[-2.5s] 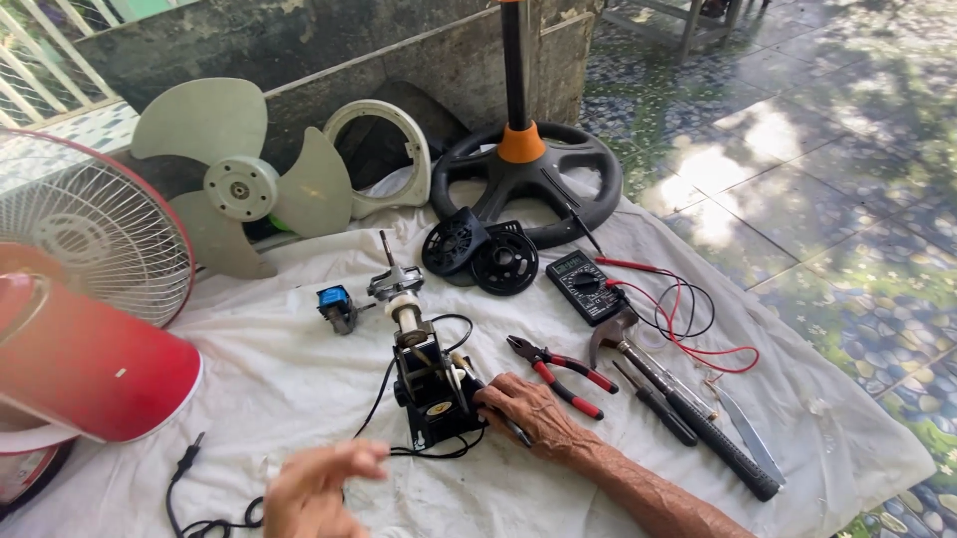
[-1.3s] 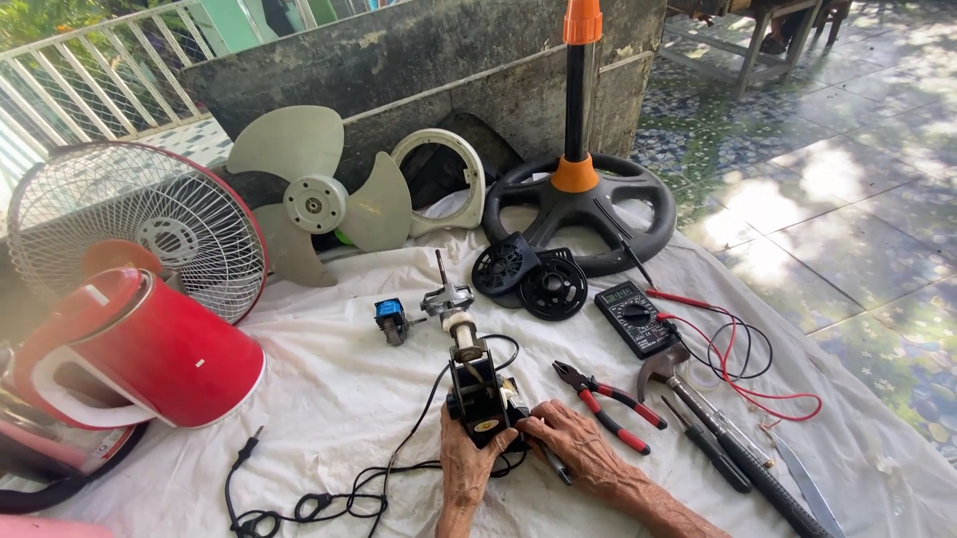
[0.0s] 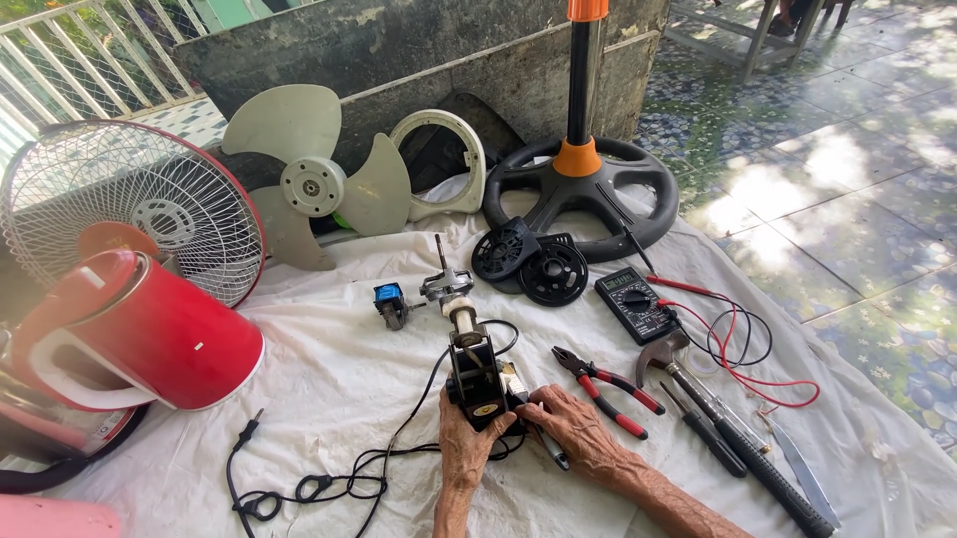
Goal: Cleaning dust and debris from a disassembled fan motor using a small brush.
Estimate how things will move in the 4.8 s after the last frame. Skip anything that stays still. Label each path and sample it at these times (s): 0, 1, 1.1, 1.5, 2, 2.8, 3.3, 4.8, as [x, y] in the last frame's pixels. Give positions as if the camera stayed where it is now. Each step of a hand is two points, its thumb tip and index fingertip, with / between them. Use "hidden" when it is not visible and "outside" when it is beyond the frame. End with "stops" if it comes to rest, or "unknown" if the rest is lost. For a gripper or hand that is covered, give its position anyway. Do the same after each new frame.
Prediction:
small paintbrush: [529, 412] [529, 412] [529, 412] [529, 412] [531, 411] [552, 396] [553, 410] [561, 352]
left hand: [513, 412]/[455, 372] [515, 411]/[454, 369] [515, 411]/[454, 370] [514, 410]/[453, 371] [515, 406]/[456, 369] [487, 412]/[455, 383] [485, 408]/[451, 379] [488, 403]/[457, 379]
right hand: [558, 438]/[517, 413] [536, 434]/[515, 412] [538, 432]/[515, 413] [541, 442]/[513, 413] [524, 425]/[515, 410] [552, 397]/[544, 393] [556, 410]/[540, 417] [544, 350]/[544, 354]

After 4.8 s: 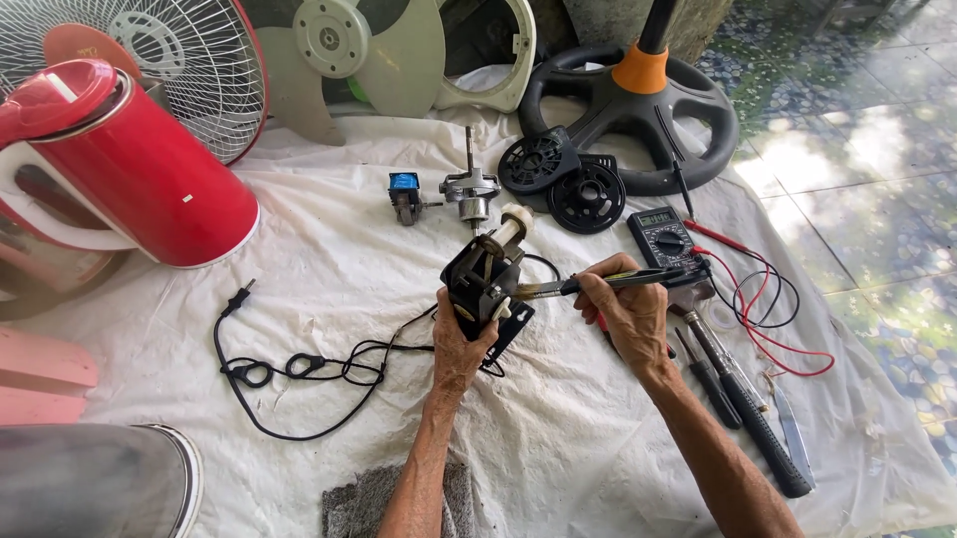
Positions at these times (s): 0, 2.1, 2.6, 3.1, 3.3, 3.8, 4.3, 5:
small paintbrush: [595, 281] [568, 359] [568, 359] [568, 359] [568, 359] [650, 246] [579, 268] [587, 279]
right hand: [581, 275]/[577, 280] [561, 480]/[561, 486] unknown

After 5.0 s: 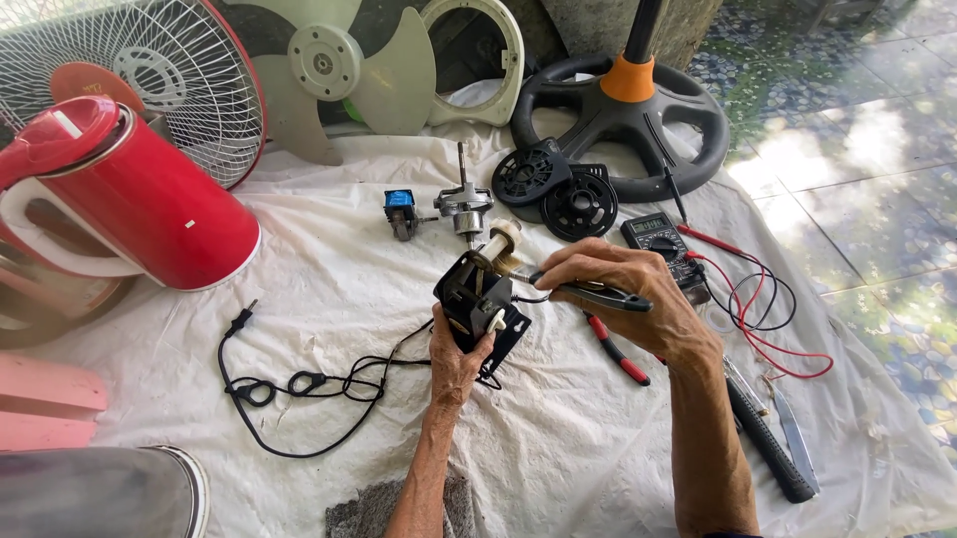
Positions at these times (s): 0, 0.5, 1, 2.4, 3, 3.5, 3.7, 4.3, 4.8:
black fan motor bracket with power cord: [476, 296] [475, 295] [472, 293] [472, 295] [438, 294] [453, 288] [455, 287] [449, 286] [436, 302]
small paintbrush: [570, 285] [601, 263] [618, 253] [596, 261] [545, 265] [517, 263] [510, 266] [529, 252] [552, 250]
left hand: [495, 332]/[463, 302] [493, 329]/[462, 305] [491, 329]/[454, 296] [492, 328]/[455, 306] [462, 321]/[438, 293] [469, 320]/[453, 300] [472, 318]/[454, 299] [471, 315]/[449, 294] [435, 325]/[442, 294]
right hand: [551, 292]/[540, 295] [574, 275]/[576, 263] [603, 255]/[595, 244] [597, 249]/[587, 247] [547, 271]/[540, 255] [519, 270]/[513, 262] [519, 261]/[512, 257] [534, 246]/[530, 247] [551, 246]/[547, 247]

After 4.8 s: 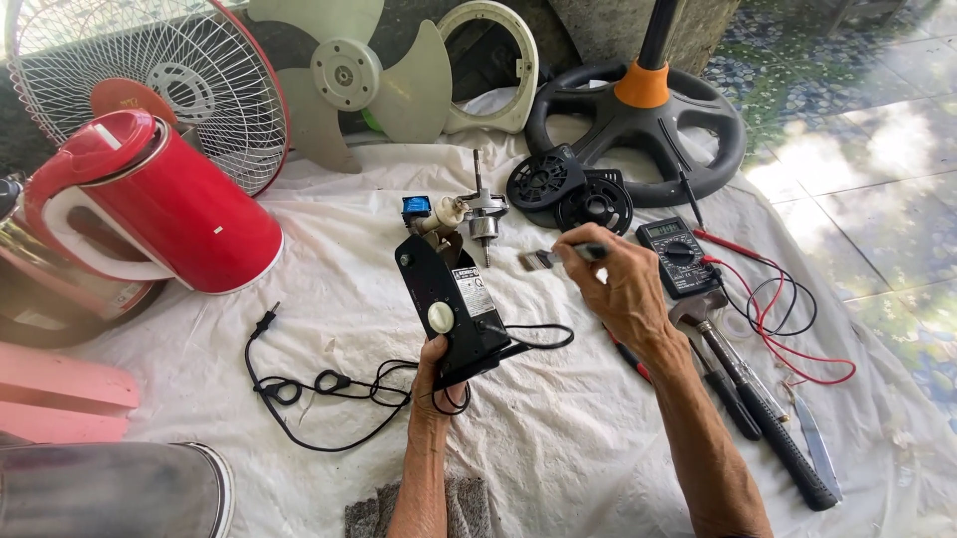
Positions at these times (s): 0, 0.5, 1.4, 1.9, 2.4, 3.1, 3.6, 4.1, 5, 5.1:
black fan motor bracket with power cord: [449, 306] [457, 315] [471, 313] [479, 301] [490, 310] [491, 317] [484, 308] [484, 300] stops
small paintbrush: [562, 256] [555, 254] [559, 251] [567, 243] [545, 283] [542, 290] [562, 301] [522, 326] [534, 340] [535, 324]
left hand: [448, 329]/[454, 299] [456, 350]/[463, 317] [473, 348]/[460, 308] [508, 337]/[457, 294] [509, 337]/[462, 304] [514, 363]/[480, 303] [524, 345]/[460, 290] [512, 339]/[458, 293] [502, 354]/[461, 291] [503, 353]/[461, 291]
right hand: [561, 252]/[557, 253] [571, 242]/[559, 243] [576, 251]/[565, 251] [580, 246]/[570, 240] [546, 275]/[539, 274] [548, 282]/[540, 284] [569, 298]/[559, 298] [513, 328]/[519, 330] [530, 340]/[527, 343] [529, 331]/[525, 335]

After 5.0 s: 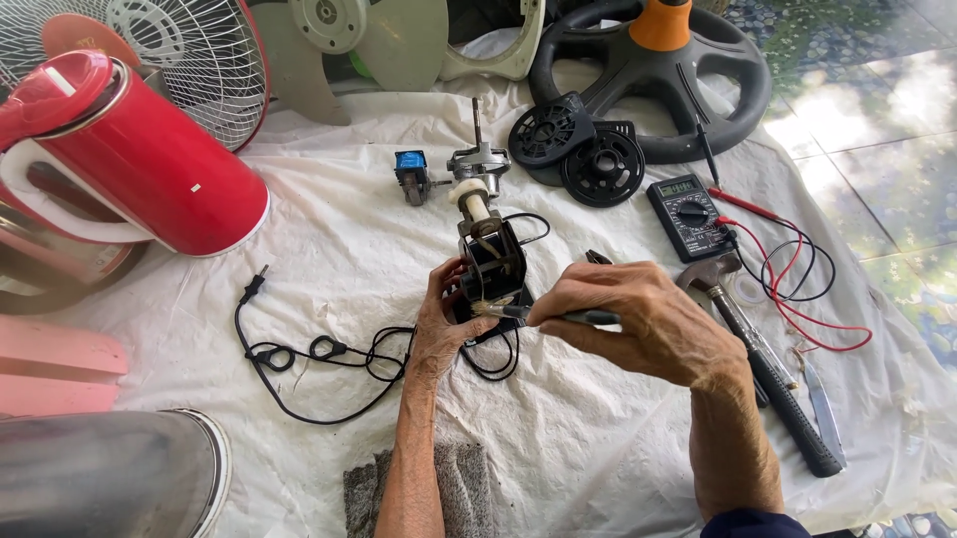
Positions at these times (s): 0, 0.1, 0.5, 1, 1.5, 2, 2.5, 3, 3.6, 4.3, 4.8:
black fan motor bracket with power cord: [492, 265] [492, 266] [496, 270] [494, 271] [497, 272] [454, 262] [461, 265] [458, 268] [443, 266] [434, 265] [457, 274]
small paintbrush: [544, 314] [546, 297] [561, 307] [568, 280] [563, 296] [532, 307] [538, 314] [541, 312] [540, 308] [529, 287] [548, 245]
left hand: [505, 323]/[462, 256] [507, 322]/[462, 257] [516, 322]/[465, 260] [514, 323]/[465, 262] [518, 315]/[467, 263] [480, 295]/[442, 270] [484, 297]/[446, 272] [482, 299]/[449, 272] [439, 298]/[436, 275] [432, 305]/[434, 277] [447, 316]/[443, 281]
right hand: [540, 314]/[537, 317] [539, 305]/[535, 309] [560, 312]/[550, 313] [571, 283]/[562, 292] [558, 288]/[557, 299] [525, 312]/[527, 313] [532, 333]/[538, 326] [537, 329]/[533, 325] [533, 313]/[526, 313] [531, 279]/[521, 279] [555, 240]/[546, 241]

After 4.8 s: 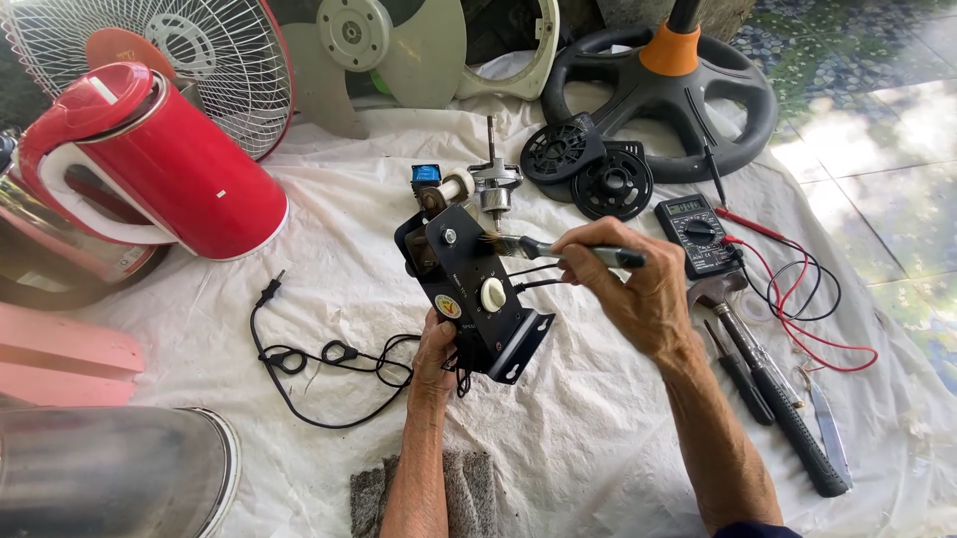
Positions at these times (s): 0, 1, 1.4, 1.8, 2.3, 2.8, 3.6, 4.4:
black fan motor bracket with power cord: [468, 281] [484, 283] [505, 285] [526, 282] [517, 282] stops
small paintbrush: [561, 251] [602, 222] [547, 249] [570, 235] [548, 236] [548, 236] [543, 230] [543, 227]
left hand: [457, 321]/[455, 288] [506, 320]/[464, 271] [530, 317]/[474, 271] [537, 322]/[488, 273] stops
right hand: [567, 247]/[558, 247] [616, 228]/[603, 222] [539, 256]/[531, 239] [554, 245]/[548, 240] [518, 281]/[532, 242] stops

